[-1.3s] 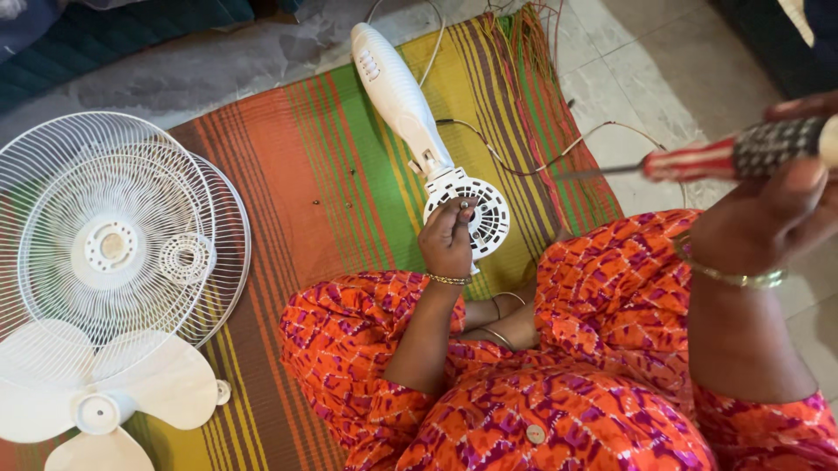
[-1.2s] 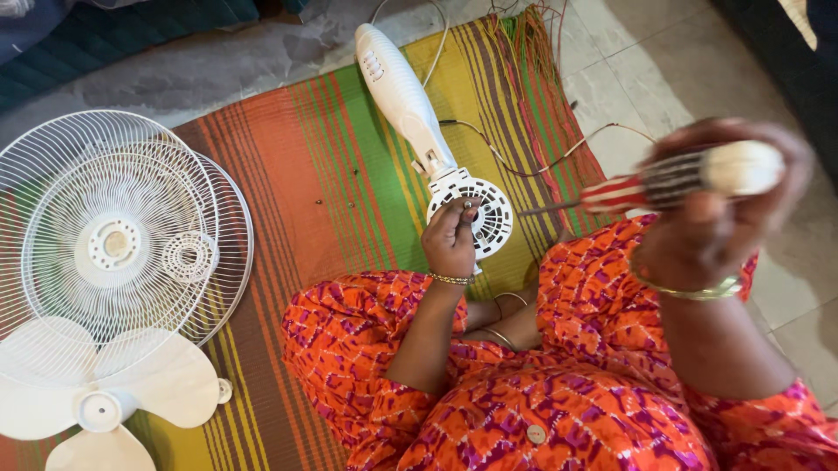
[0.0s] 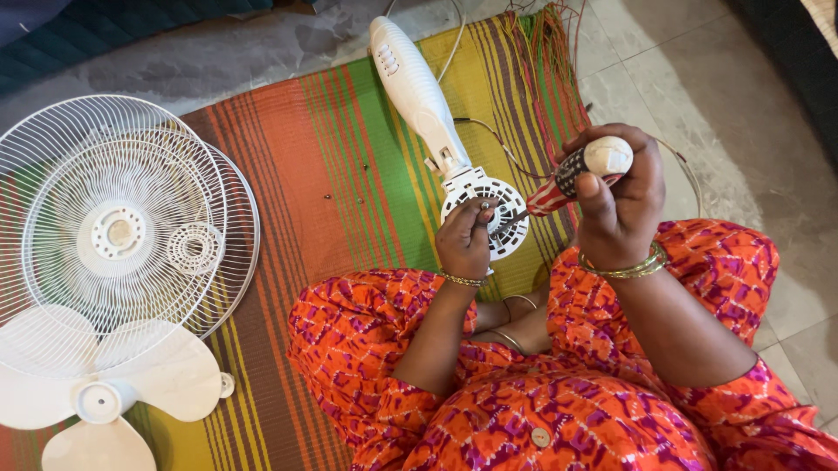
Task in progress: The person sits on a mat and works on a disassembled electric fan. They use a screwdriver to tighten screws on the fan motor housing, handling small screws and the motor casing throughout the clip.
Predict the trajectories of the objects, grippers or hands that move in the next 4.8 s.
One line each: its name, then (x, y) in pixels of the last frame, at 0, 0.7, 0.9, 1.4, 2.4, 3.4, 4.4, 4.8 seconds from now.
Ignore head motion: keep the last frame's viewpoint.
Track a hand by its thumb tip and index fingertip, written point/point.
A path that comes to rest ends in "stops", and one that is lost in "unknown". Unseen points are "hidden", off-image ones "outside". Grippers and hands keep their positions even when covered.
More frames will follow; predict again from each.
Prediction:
screwdriver with stars-and-stripes handle: (560, 187) (539, 198) (531, 186) (519, 205) (508, 223) (527, 205) (521, 221) (525, 232)
right hand: (586, 180)/(596, 144) (517, 200)/(550, 144) (530, 193)/(545, 124) (518, 224)/(528, 152) (516, 250)/(501, 206) (507, 219)/(525, 171) (508, 240)/(507, 203) (513, 247)/(543, 218)

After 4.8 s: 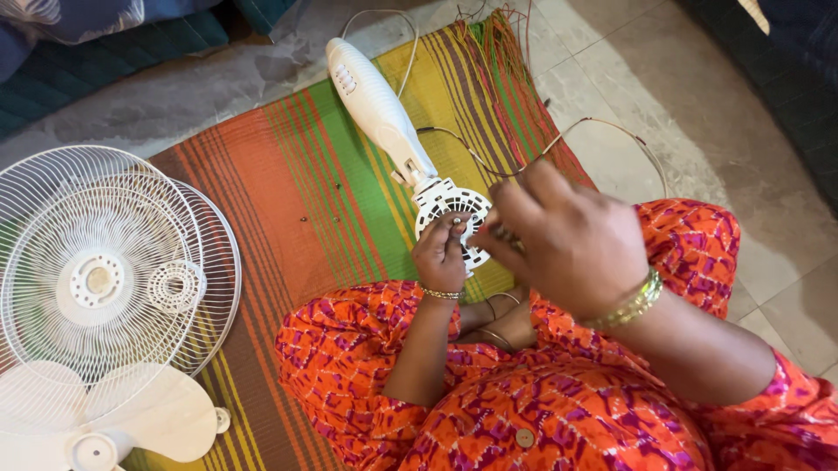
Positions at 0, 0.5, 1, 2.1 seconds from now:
screwdriver with stars-and-stripes handle: (498, 230) (518, 207) (522, 206) (487, 234)
right hand: (488, 246)/(513, 214) (506, 232)/(550, 191) (499, 220)/(526, 165) (491, 257)/(468, 218)

